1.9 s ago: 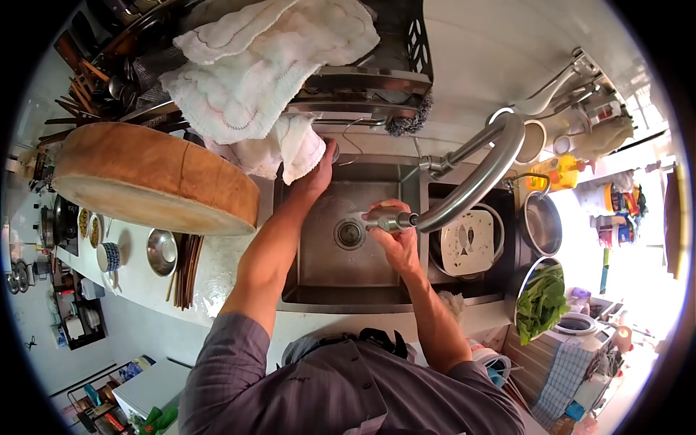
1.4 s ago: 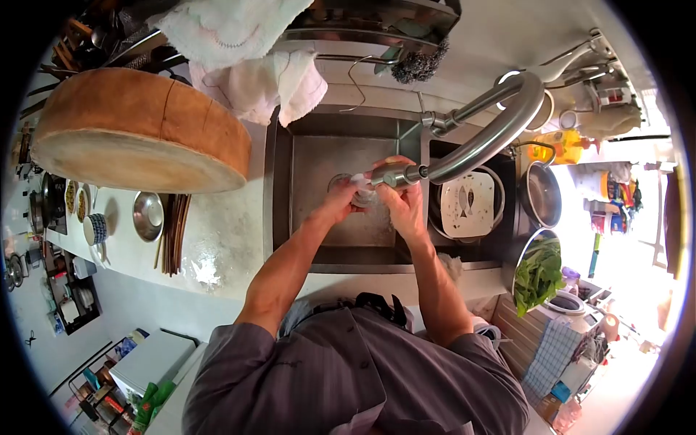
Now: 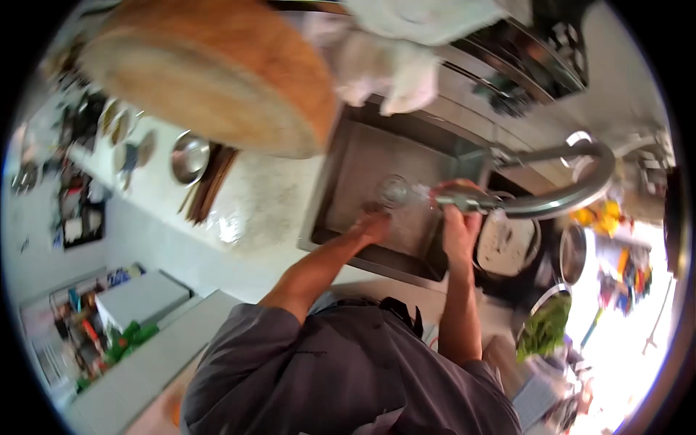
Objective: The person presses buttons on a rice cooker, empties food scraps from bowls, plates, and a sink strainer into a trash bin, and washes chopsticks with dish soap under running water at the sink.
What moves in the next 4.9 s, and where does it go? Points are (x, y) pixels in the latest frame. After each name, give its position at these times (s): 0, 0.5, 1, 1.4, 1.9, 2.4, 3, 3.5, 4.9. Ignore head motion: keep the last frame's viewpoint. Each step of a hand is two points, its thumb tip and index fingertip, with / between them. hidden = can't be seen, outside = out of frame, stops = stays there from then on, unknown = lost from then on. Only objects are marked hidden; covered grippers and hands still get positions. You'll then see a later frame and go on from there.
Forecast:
bundle of wooden chopsticks: (210, 183) (210, 183) (210, 180) (215, 176) (246, 200) (410, 241) (412, 209) (421, 202) (409, 185)
steel gooseneck faucet spout: (549, 203) (539, 174) (548, 177) stops
left hand: (380, 227)/(384, 219) (327, 239)/(322, 220) (212, 220)/(186, 197) (201, 204)/(196, 197) (237, 240)/(233, 234) (371, 273)/(370, 258) (408, 226)/(409, 198) (425, 210)/(426, 192) (421, 194)/(419, 191)
right hand: (445, 204)/(457, 180) (438, 219)/(451, 199) (395, 255)/(402, 237) (357, 257)/(365, 238) (331, 262)/(340, 247) (418, 225)/(415, 226) (425, 195)/(425, 196) (411, 200)/(418, 192) (488, 191)/(474, 178)

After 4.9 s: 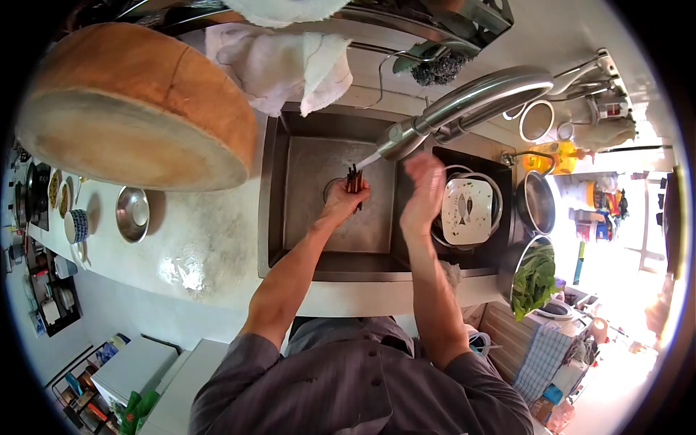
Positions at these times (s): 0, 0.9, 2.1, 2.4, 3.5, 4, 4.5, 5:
bundle of wooden chopsticks: (355, 185) (353, 174) (351, 174) (351, 178) (354, 189) (371, 189) (380, 178) (368, 168)
left hand: (368, 190)/(366, 187) (342, 153)/(358, 154) (333, 157)/(357, 155) (346, 154)/(358, 148) (338, 173)/(335, 174) (327, 191)/(333, 191) (331, 195)/(338, 196) (357, 160)/(362, 157)
right hand: (435, 167)/(418, 158) (355, 156)/(347, 151) (355, 153)/(348, 148) (355, 158)/(346, 150) (383, 189)/(367, 188) (374, 176)/(380, 174) (369, 166)/(372, 162) (374, 161)/(359, 156)

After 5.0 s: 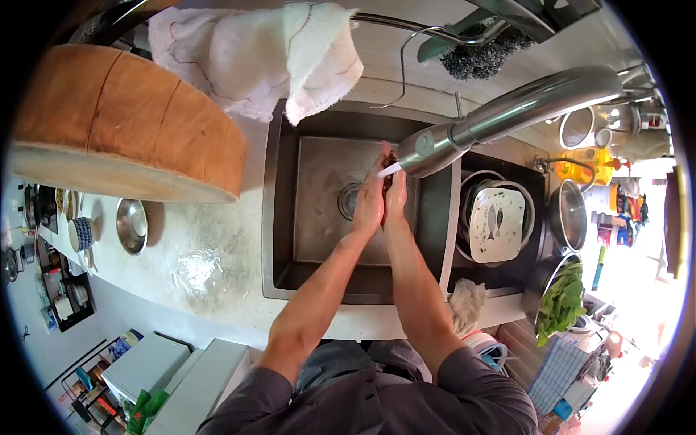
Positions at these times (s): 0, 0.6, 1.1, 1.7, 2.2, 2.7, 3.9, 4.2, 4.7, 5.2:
bundle of wooden chopsticks: (387, 176) (370, 180) (370, 179) (371, 182) (379, 201) (376, 196) (364, 218) (354, 220) (350, 243) (351, 260)
left hand: (375, 167)/(381, 162) (355, 165)/(365, 156) (353, 161)/(368, 155) (385, 179)/(371, 166) (347, 182)/(350, 183) (369, 211)/(361, 207) (372, 209)/(370, 204) (363, 206)/(362, 208) (350, 222)/(356, 230) (352, 240)/(355, 247)
right hand: (394, 169)/(377, 162) (387, 169)/(369, 159) (379, 168)/(367, 156) (391, 168)/(375, 162) (397, 195)/(392, 191) (367, 184)/(368, 184) (417, 234)/(415, 225) (525, 240)/(528, 220) (628, 170)/(630, 169) (625, 162)/(621, 164)

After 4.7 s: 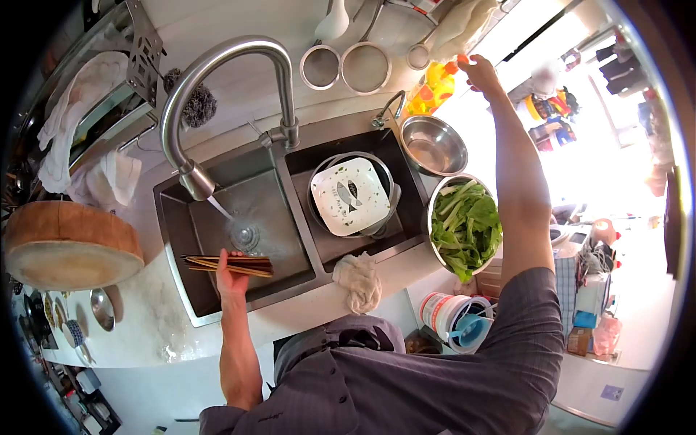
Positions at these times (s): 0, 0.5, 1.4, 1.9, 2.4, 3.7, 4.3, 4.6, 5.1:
bundle of wooden chopsticks: (228, 264) (234, 276) (218, 271) (207, 272) (224, 264) (240, 265) (240, 267) (238, 269) (237, 276)
yellow dish soap pump bottle: (433, 89) (433, 91) (409, 162) (250, 261) (251, 270) (266, 268) (263, 273) (256, 266) (259, 265)
left hand: (222, 249)/(228, 254) (228, 261)/(232, 266) (218, 255)/(221, 256) (208, 258)/(209, 256) (224, 251)/(229, 252) (235, 250)/(244, 250) (236, 252)/(245, 256) (234, 254)/(243, 258) (234, 260)/(241, 265)
right hand: (458, 62)/(469, 59) (461, 59)/(461, 64) (476, 96)/(470, 79) (263, 262)/(258, 262) (257, 256)/(251, 239) (247, 240)/(253, 233) (242, 231)/(254, 236) (235, 231)/(247, 233) (239, 229)/(252, 230)

